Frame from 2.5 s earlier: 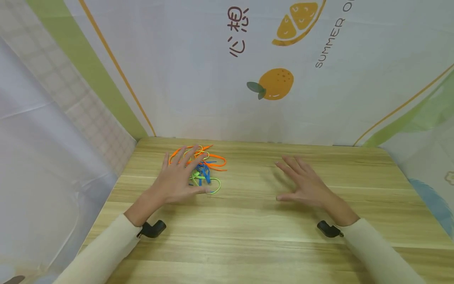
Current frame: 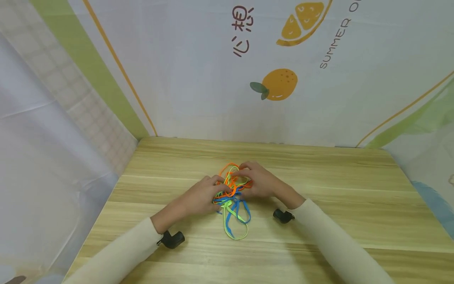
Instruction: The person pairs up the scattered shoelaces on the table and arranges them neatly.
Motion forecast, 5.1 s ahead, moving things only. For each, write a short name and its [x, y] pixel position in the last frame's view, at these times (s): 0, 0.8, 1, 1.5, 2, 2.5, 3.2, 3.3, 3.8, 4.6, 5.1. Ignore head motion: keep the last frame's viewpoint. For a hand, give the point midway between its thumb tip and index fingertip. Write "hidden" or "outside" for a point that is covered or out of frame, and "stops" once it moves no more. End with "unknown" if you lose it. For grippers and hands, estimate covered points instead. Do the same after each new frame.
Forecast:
tangled bunch of colorful shoelaces: [232, 195] [254, 214] [257, 217] stops
neon green shoelace: hidden hidden hidden hidden [254, 204] [253, 203] [251, 203] [251, 202] [245, 200] [246, 197] [252, 181]
left hand: [221, 202] [240, 221] [244, 223] [245, 214] [249, 210] [245, 207] [250, 199] [251, 196] [248, 186] [253, 186] [252, 186]
right hand: [233, 187] [263, 213] [269, 218] [275, 219] [264, 201] [258, 201] [261, 194] [262, 193] [272, 187] [281, 154] [310, 136]

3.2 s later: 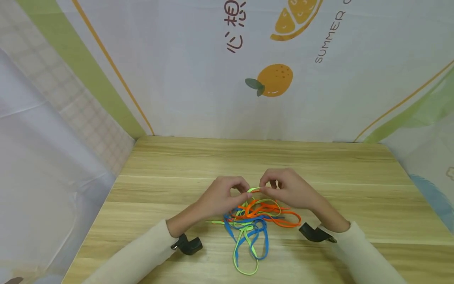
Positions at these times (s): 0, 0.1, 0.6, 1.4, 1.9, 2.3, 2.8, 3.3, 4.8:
neon green shoelace: [248, 200] [248, 200] [242, 198] [243, 195] [249, 179] [252, 175] [264, 171] [274, 168] [281, 165]
left hand: [247, 196] [247, 194] [244, 183] [249, 183] [249, 183] [244, 183] [243, 185] [238, 186] [211, 179]
right hand: [258, 192] [259, 191] [268, 184] [277, 150] [306, 132] [327, 129] [340, 130] [350, 137] [367, 148]

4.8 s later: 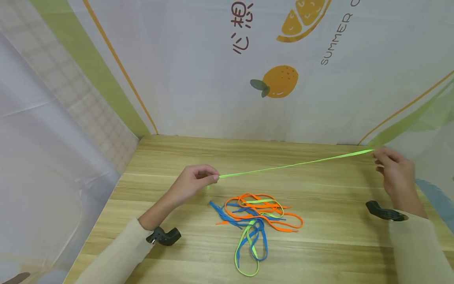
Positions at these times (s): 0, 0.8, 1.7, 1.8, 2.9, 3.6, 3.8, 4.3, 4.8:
neon green shoelace: [285, 166] [284, 165] [284, 162] [284, 162] [280, 154] [275, 148] [273, 149] [270, 152] [268, 153]
left hand: [215, 179] [196, 167] [188, 160] [187, 159] [184, 148] [187, 143] [187, 144] stops
right hand: [372, 151] [374, 160] [375, 165] [375, 166] [370, 158] [355, 153] [353, 154] [349, 154] [343, 156]

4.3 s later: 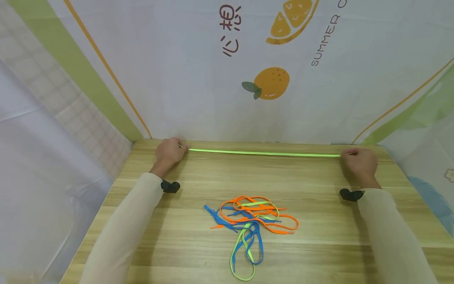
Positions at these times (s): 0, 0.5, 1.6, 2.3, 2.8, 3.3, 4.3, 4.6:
left hand: [182, 149] [183, 150] [177, 150] [176, 146] [195, 148] [221, 166] [238, 207] [238, 207]
right hand: [343, 154] [337, 156] [339, 158] [343, 155] [329, 155] [301, 167] [268, 202] [268, 208]

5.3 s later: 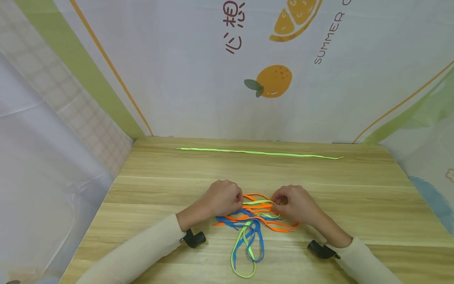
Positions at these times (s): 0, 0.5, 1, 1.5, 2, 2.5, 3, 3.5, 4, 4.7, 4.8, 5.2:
neon green shoelace: [236, 245] [236, 245] [238, 241] [241, 236] [245, 229] [247, 222] [252, 205] [259, 200] [263, 188] [258, 185] [258, 184] [256, 181]
left hand: [235, 202] [242, 192] [245, 179] [240, 166] [239, 154] [238, 142] [215, 131] [200, 136] [190, 142] [182, 144] [181, 145] [176, 147]
right hand: [269, 207] [266, 206] [264, 207] [252, 209] [249, 214] [246, 213] [250, 211] [257, 210] [266, 202] [275, 203] [277, 204] [284, 204]

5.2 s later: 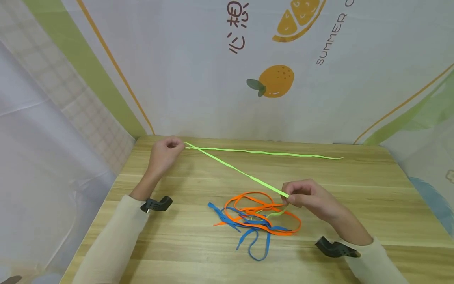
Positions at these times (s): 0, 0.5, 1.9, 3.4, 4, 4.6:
neon green shoelace: [258, 180] [256, 177] [262, 167] [264, 163] [268, 158] [270, 157]
left hand: [178, 146] [171, 148] [164, 150] [169, 153] [172, 152] [176, 150]
right hand: [286, 203] [296, 202] [333, 186] [352, 177] [357, 168] [355, 166]

